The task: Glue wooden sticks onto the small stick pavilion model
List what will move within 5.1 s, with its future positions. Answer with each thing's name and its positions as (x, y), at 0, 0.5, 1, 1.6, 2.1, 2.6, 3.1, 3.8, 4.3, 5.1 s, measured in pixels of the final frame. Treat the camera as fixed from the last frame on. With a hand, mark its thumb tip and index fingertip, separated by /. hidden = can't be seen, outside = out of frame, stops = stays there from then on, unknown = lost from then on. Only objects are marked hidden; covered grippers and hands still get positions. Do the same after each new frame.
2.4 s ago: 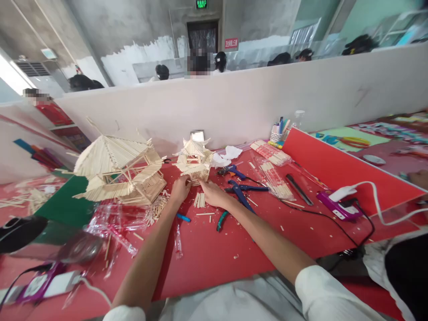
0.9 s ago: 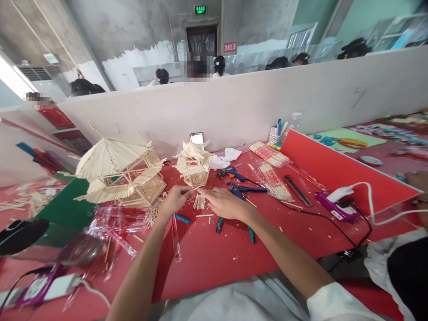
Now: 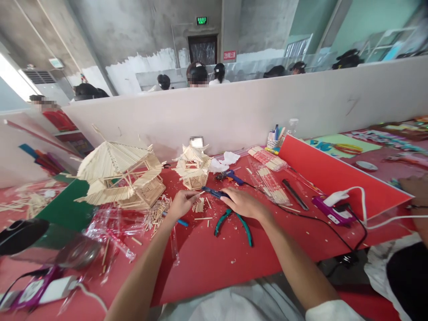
dark blue cutting pliers: (216, 193) (215, 195) (215, 194) (215, 193) (214, 192) (215, 193) (214, 193) (215, 193) (216, 194) (231, 196)
left hand: (200, 195)/(202, 198) (202, 196)/(203, 197) (200, 195)/(203, 192) (200, 195)/(202, 192) (199, 194)/(202, 191) (199, 194)/(202, 193) (199, 194)/(202, 191) (201, 195)/(203, 192) (202, 196)/(204, 195) (191, 192)/(195, 191)
right hand: (222, 197)/(220, 194) (220, 197)/(217, 198) (219, 197)/(221, 197) (219, 197)/(221, 197) (219, 197)/(220, 195) (220, 197)/(220, 195) (220, 196)/(219, 195) (220, 197)/(224, 197) (222, 196)/(226, 197) (232, 198)/(236, 192)

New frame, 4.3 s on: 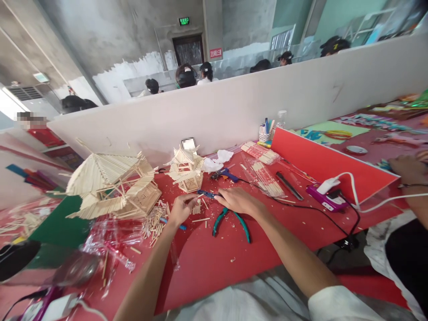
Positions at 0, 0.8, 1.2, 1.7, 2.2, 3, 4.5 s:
short wooden stick: (197, 197) (191, 194) (192, 192) (188, 191) (177, 192) hidden hidden
dark blue cutting pliers: (211, 195) (224, 179) (216, 171) stops
left hand: (197, 198)/(200, 198) (186, 195)/(190, 194) (187, 194)/(190, 194) (187, 192)/(190, 192) (178, 192)/(178, 191) (189, 189)/(191, 185) (188, 189)/(191, 186)
right hand: (216, 197)/(221, 196) (228, 197)/(232, 190) (222, 191)/(220, 189) (207, 201)/(190, 189) (202, 196)/(189, 188) (202, 197)/(190, 186) (203, 196)/(188, 184)

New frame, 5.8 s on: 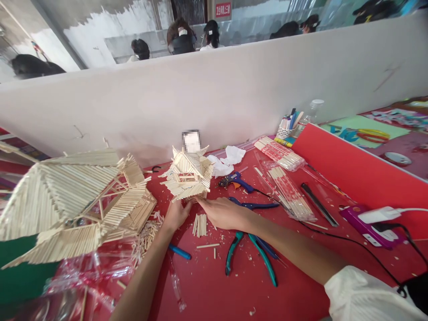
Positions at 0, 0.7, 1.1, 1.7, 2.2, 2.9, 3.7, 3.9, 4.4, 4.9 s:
short wooden stick: hidden hidden hidden hidden hidden (201, 210) (199, 210) (199, 213) (196, 215) (219, 229)
blue hot glue gun: (235, 179) (235, 179) (235, 179) (235, 179) (235, 179) (235, 179) (235, 179) (235, 179) (236, 179) (243, 186)
left hand: (193, 199)/(197, 195) (192, 199)/(197, 199) (193, 199)/(197, 199) (194, 198)/(195, 198) (193, 200)/(197, 199) (184, 215)/(184, 203) (201, 211)/(200, 213) (200, 212)/(200, 213) (198, 215)/(196, 214) (223, 234)/(221, 233)
right hand: (212, 214)/(194, 195) (212, 214)/(192, 194) (212, 214)/(192, 194) (220, 220)/(207, 211) (214, 210)/(203, 207) (207, 210)/(203, 212) (205, 213)/(203, 210) (230, 193)/(229, 192) (241, 182)/(244, 182) (249, 188)/(243, 183)

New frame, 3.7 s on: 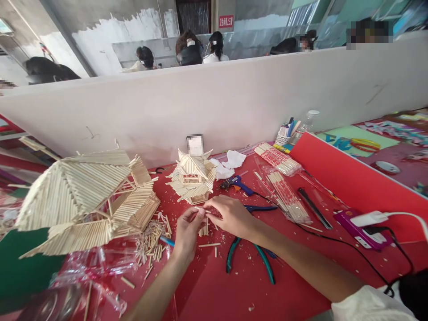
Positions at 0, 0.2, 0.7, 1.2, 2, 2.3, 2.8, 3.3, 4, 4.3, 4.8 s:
short wooden stick: (203, 210) (203, 212) (200, 214) (222, 227) (227, 228) (225, 227) (218, 216) (216, 217) (211, 218) stops
blue hot glue gun: (235, 183) (235, 183) (237, 182) (244, 188) (245, 188) (247, 189) (248, 200) (246, 198) (238, 199) stops
left hand: (205, 210)/(204, 212) (204, 211)/(203, 212) (202, 214)/(199, 214) (226, 231)/(224, 231) (232, 234)/(228, 230) (228, 234)/(227, 233) (221, 218)/(218, 218) (220, 216)/(214, 217) (216, 220)/(211, 220) stops
right hand: (208, 212)/(206, 209) (232, 195)/(231, 194) (242, 185)/(244, 185) (250, 190)/(245, 186) (248, 194)/(244, 190) (250, 195)/(246, 189) (244, 209)/(248, 210) (244, 207)/(250, 207) (235, 204)/(237, 208) stops

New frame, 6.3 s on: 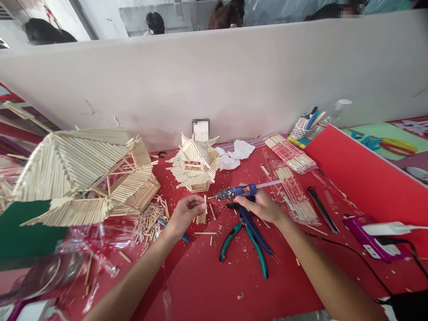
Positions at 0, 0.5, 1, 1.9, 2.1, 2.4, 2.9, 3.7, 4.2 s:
short wooden stick: (205, 204) (201, 200) (201, 200) (200, 200) (200, 200) (200, 199) (200, 197) (199, 195) hidden
blue hot glue gun: (237, 192) (240, 210) (238, 214) (237, 214) (237, 209) (238, 215) (253, 185) (249, 179) (247, 180)
left hand: (209, 206)/(204, 205) (201, 199)/(198, 200) (201, 199)/(199, 201) (201, 199)/(198, 202) (201, 199)/(199, 202) (201, 199)/(198, 201) (203, 196)/(198, 198) (204, 189)/(200, 193) (202, 188)/(199, 191)
right hand: (235, 197)/(236, 200) (236, 216)/(236, 210) (237, 210)/(241, 214) (233, 217)/(240, 216) (233, 215)/(239, 213) (234, 219)/(239, 216) (250, 196)/(259, 204) (249, 190)/(252, 190) (249, 191)/(252, 190)

